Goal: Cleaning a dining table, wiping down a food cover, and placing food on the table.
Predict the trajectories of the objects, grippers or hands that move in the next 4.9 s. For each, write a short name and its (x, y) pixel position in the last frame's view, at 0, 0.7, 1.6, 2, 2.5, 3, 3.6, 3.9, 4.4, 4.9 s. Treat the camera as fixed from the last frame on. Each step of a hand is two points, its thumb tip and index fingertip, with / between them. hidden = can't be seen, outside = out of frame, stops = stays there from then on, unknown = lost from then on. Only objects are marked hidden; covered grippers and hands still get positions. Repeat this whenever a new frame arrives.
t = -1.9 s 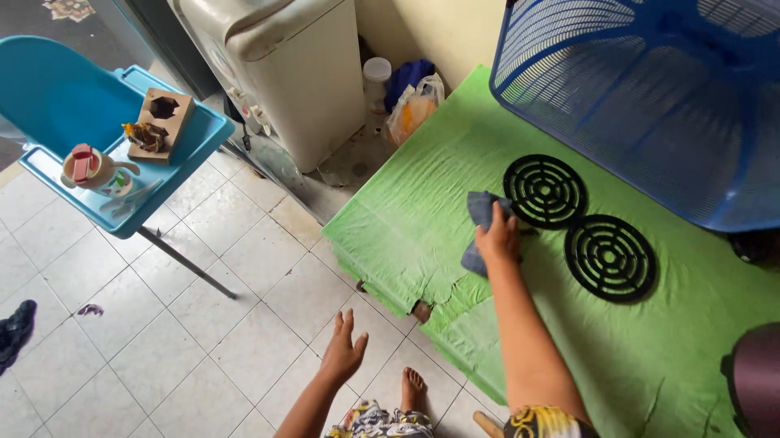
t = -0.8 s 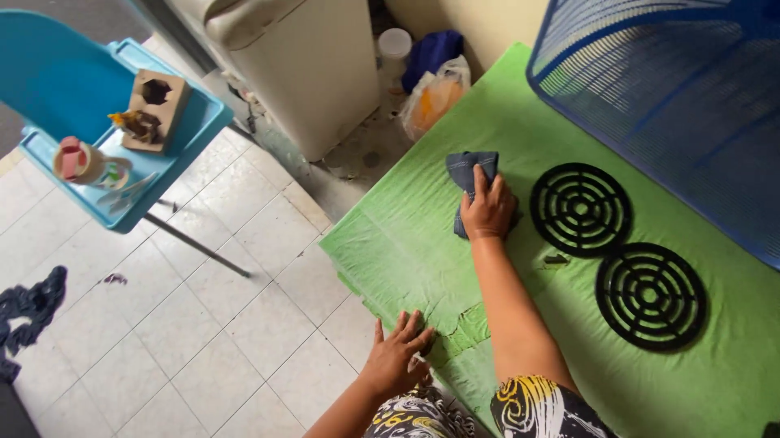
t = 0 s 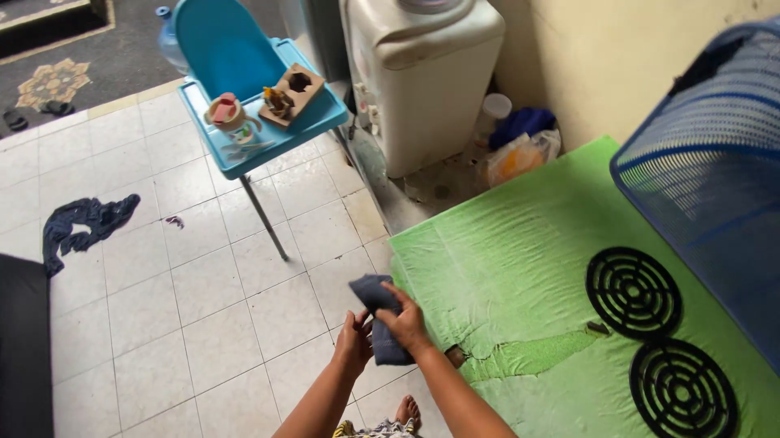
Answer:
folded dark blue cloth: (384, 316) (230, 303) outside outside outside outside outside outside outside outside
left hand: (351, 309)/(374, 306) (205, 325)/(189, 305) outside outside outside outside outside outside outside outside
right hand: (377, 313)/(378, 284) (221, 300)/(229, 262) outside outside outside outside outside outside outside outside

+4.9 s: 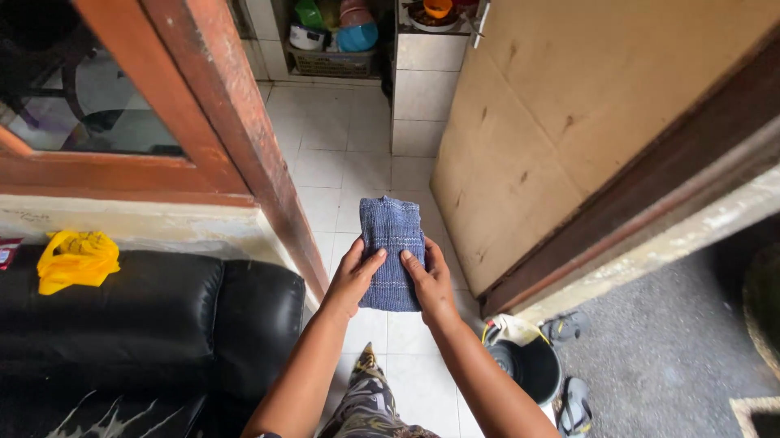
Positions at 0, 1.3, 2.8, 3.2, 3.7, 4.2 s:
folded dark blue cloth: (391, 253) (337, 3) outside outside outside outside
left hand: (383, 251)/(386, 240) outside outside outside outside outside
right hand: (406, 253)/(412, 236) outside outside outside outside outside

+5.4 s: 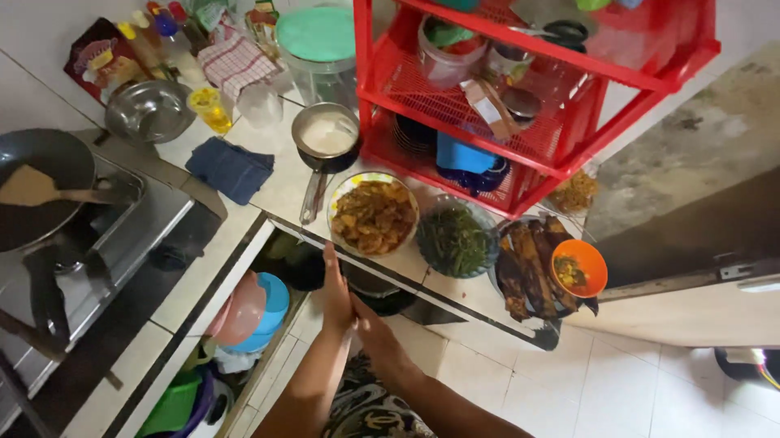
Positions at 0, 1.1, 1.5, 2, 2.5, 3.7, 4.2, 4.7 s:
blue glass bowl of green vegetables: (457, 237) (457, 237) (457, 237) (448, 233) (445, 231) (470, 282) (538, 365) outside
left hand: (329, 254)/(327, 241) (399, 229)/(403, 226) (403, 247)/(412, 248) (402, 239)/(412, 242) (394, 237)/(402, 234) (409, 246)/(434, 245) (495, 311)/(518, 314) (692, 430)/(705, 435)
right hand: (355, 311)/(350, 290) (490, 281)/(500, 273) (512, 242)/(517, 230) (485, 210)/(485, 208) (483, 208)/(482, 206) (535, 300)/(532, 287) (610, 420)/(591, 399) outside

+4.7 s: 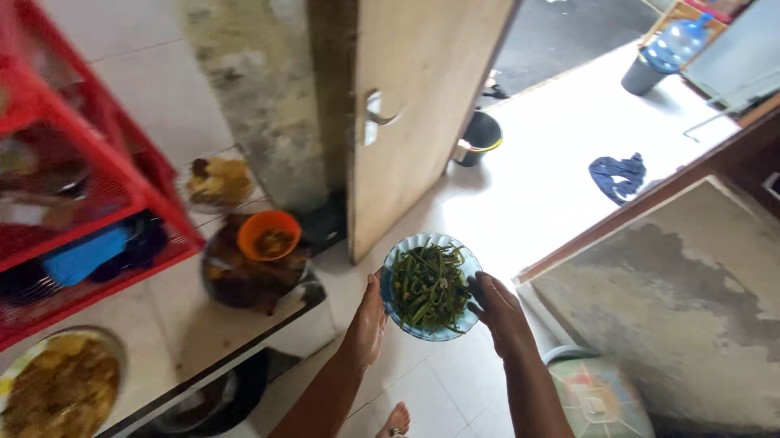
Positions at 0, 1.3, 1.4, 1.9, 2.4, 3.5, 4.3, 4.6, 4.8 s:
blue glass bowl of green vegetables: (430, 287) (574, 123) (584, 111) (628, 75) (664, 64) outside outside outside outside
left hand: (371, 276)/(394, 262) (540, 101)/(548, 111) (552, 88)/(557, 98) (597, 56)/(596, 68) (644, 38)/(641, 55) outside/(776, 15) outside outside outside
right hand: (489, 279)/(478, 275) (620, 120)/(603, 126) (628, 112)/(616, 119) (671, 70)/(655, 77) (700, 66)/(687, 76) outside outside outside outside

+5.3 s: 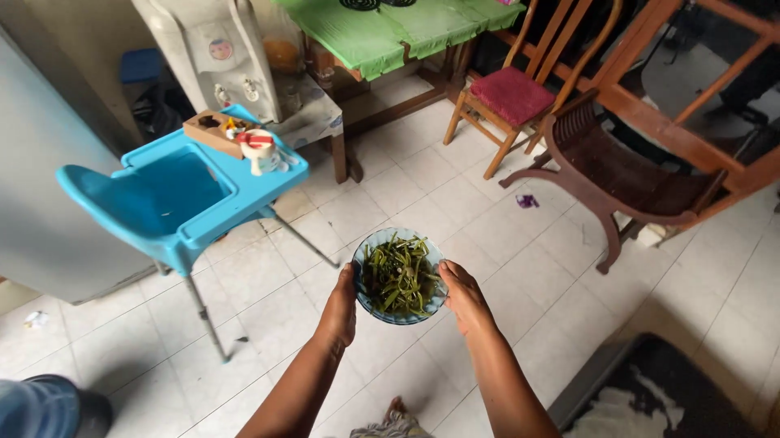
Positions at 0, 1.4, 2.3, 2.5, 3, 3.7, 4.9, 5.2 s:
blue glass bowl of green vegetables: (399, 276) (454, 54) outside outside (398, 4) (398, 7) outside outside
round black trivet: (397, 1) (397, 1) (397, 1) (397, 1) (397, 1) (397, 1) outside outside
left hand: (346, 268)/(360, 263) (433, 36)/(436, 43) outside outside outside (385, 6)/(381, 17) outside/(376, 9) outside
right hand: (443, 266)/(440, 263) (480, 32)/(476, 40) outside outside outside outside/(421, 8) outside/(401, 2) outside

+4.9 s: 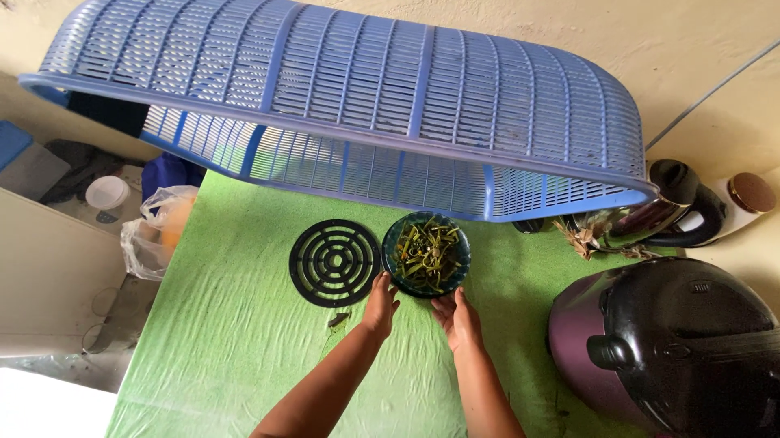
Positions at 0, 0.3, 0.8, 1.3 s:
left hand: (386, 273)/(385, 269) (391, 293)/(374, 270) (333, 300)/(328, 278) (334, 297)/(327, 274)
right hand: (459, 287)/(446, 287) (448, 295)/(469, 286) (422, 311)/(450, 287) (406, 306)/(434, 278)

